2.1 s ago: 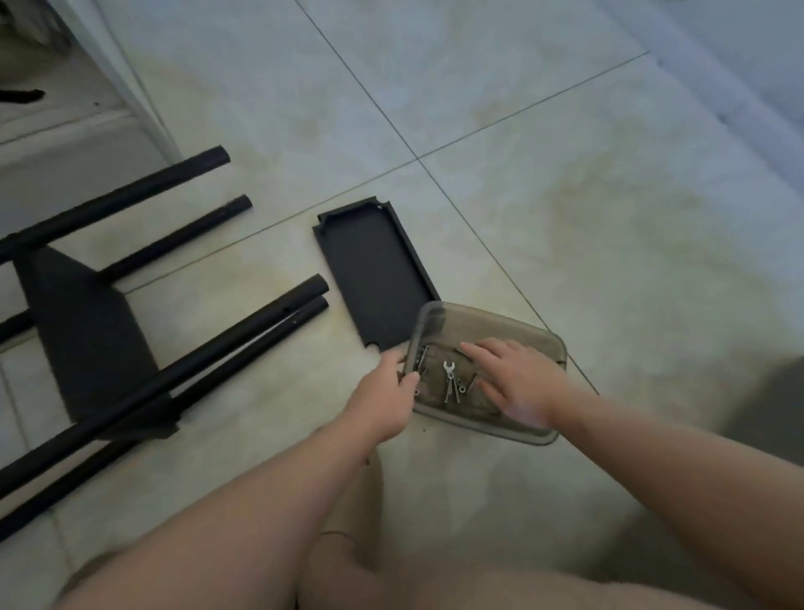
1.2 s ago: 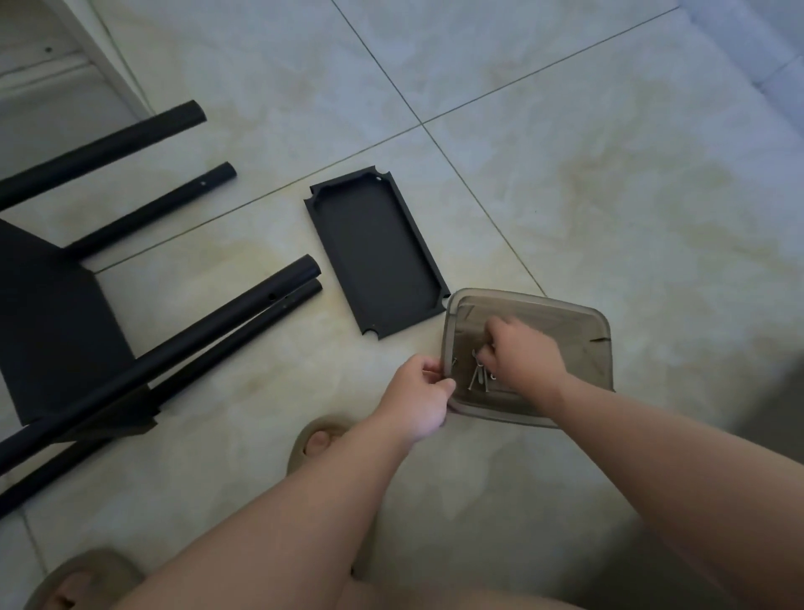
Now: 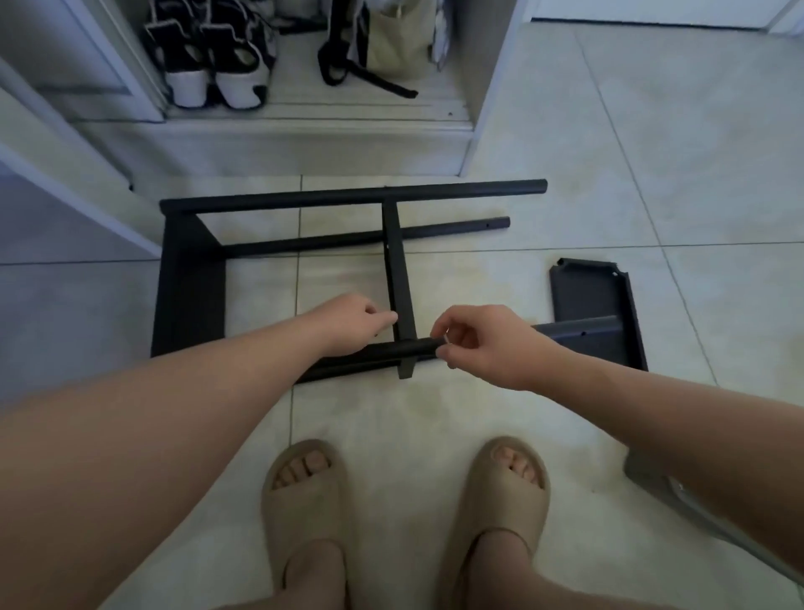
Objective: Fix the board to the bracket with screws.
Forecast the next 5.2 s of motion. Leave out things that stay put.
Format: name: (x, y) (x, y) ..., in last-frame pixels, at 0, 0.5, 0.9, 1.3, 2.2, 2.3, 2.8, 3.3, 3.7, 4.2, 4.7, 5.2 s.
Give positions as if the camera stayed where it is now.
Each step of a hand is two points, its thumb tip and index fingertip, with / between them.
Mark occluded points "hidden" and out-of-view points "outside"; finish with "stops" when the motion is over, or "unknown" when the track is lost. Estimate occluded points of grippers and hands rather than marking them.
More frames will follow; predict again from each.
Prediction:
black metal rack frame with shelves: (397, 279) (396, 273) (387, 256) stops
silver screw: (446, 337) (436, 331) (428, 327) (420, 322) (414, 327) (414, 327) (410, 328) (408, 330) (405, 331) (403, 333) (409, 328) (409, 327)
left hand: (396, 311)/(380, 333) (416, 329)/(400, 334) (411, 306)/(399, 310) (409, 304)/(404, 312) (399, 338)/(397, 324) (398, 339)/(396, 326) (397, 337)/(408, 324) (392, 334)/(402, 323) stops
right hand: (439, 348)/(433, 341) (442, 343)/(426, 338) (445, 336)/(433, 325) (430, 331)/(430, 328) (423, 333)/(425, 335) (423, 333)/(425, 335) (415, 337)/(422, 339) (406, 330)/(414, 332) (409, 331)/(414, 335) (406, 333)/(413, 336) (409, 327)/(422, 328) (408, 323)/(417, 311)

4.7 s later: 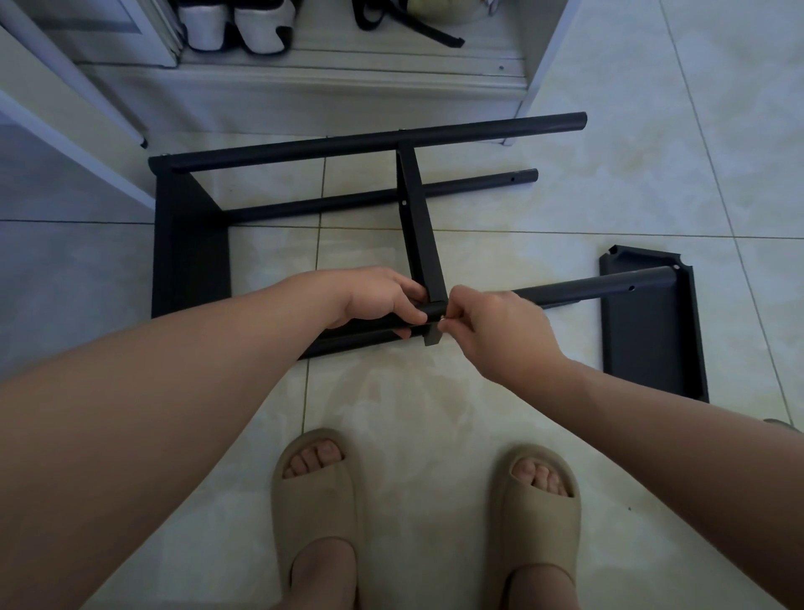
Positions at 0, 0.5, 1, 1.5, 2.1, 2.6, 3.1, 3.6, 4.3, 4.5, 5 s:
black metal rack frame with shelves: (420, 233) (419, 233) (418, 235) (419, 234) (418, 233) (411, 256) stops
translucent plastic hardware container: (781, 425) (781, 425) (781, 425) (781, 425) (781, 425) (781, 425) (781, 425) outside (790, 532) (767, 529) (728, 528)
left hand: (421, 320)/(436, 311) (421, 322)/(438, 312) (434, 298)/(437, 312) (437, 293)/(436, 313) (439, 286)/(434, 303) (631, 367)/(631, 305) (747, 498)/(709, 433) (726, 479)/(737, 472) (719, 480)/(755, 482) (720, 480)/(760, 487) (751, 396)/(769, 439)
right hand: (443, 318)/(458, 321) (441, 313)/(452, 300) (443, 320)/(456, 304) (442, 323)/(456, 308) (435, 330)/(454, 308) (698, 431)/(676, 366) (760, 519)/(759, 469) (728, 506)/(714, 478) (676, 486)/(661, 475) (682, 484)/(668, 466) outside

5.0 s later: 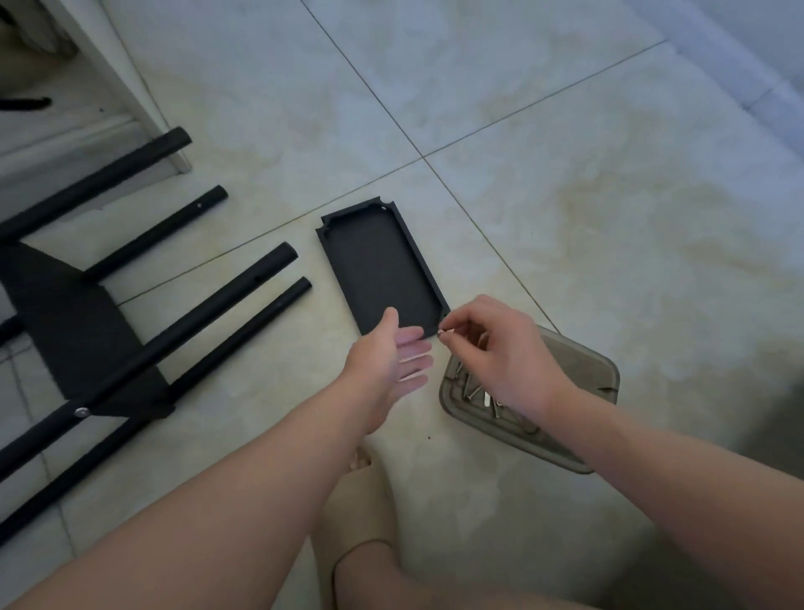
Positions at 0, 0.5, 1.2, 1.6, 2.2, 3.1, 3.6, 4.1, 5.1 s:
black metal rack frame with shelves: (82, 330) (82, 330) (91, 320) (104, 328) (117, 329) (124, 328) (116, 329) stops
left hand: (389, 311)/(425, 336) (202, 342)/(232, 334) (1, 397)/(26, 380) (67, 425)/(78, 413) (76, 430)/(84, 421) (84, 404)/(99, 403) (90, 427)/(98, 420) (97, 422)/(100, 428) (98, 422)/(103, 425)
right hand: (446, 337)/(443, 335) (219, 292)/(201, 294) (57, 425)/(65, 390) (72, 449)/(84, 406) (64, 452)/(15, 369) (49, 457)/(19, 364) stops

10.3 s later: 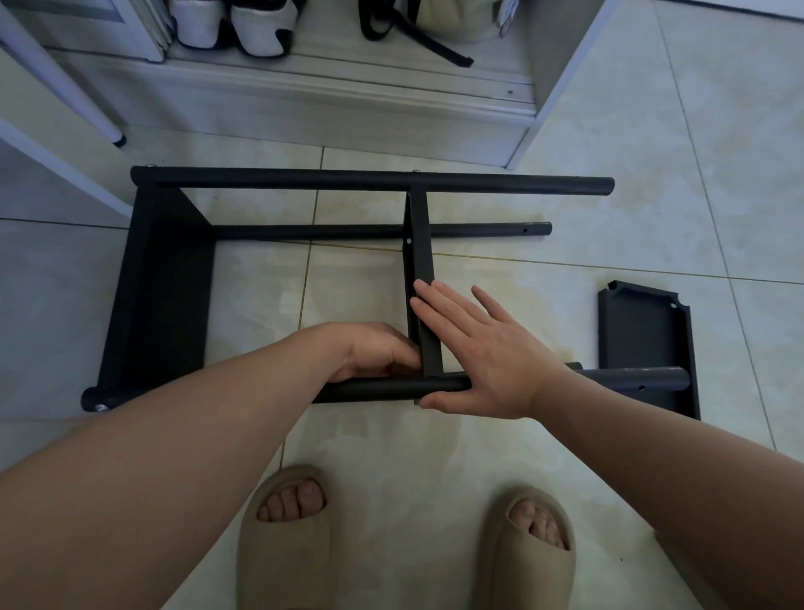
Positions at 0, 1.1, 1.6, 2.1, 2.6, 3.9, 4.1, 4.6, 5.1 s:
left hand: (425, 376)/(433, 383) (420, 376)/(436, 386) (415, 376)/(434, 376) (416, 376)/(429, 374) (417, 375)/(431, 378) (418, 375)/(430, 379) (422, 374)/(430, 379) (420, 375)/(431, 376) (411, 376)/(426, 367)

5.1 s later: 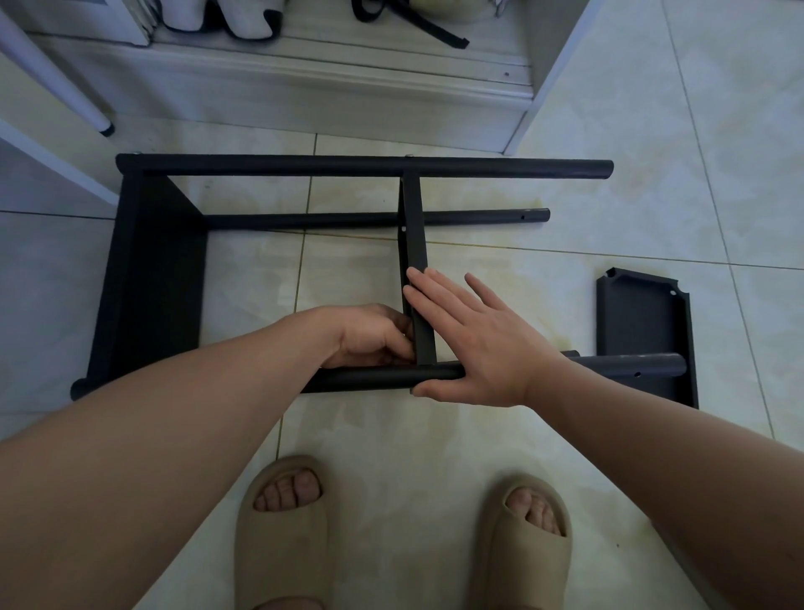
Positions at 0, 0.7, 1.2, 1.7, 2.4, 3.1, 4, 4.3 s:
left hand: (406, 365)/(421, 356) (413, 365)/(425, 367) (413, 365)/(426, 369) (416, 365)/(433, 369) (417, 363)/(427, 363) (421, 360)/(428, 370) (422, 362)/(431, 371) (414, 366)/(423, 366)

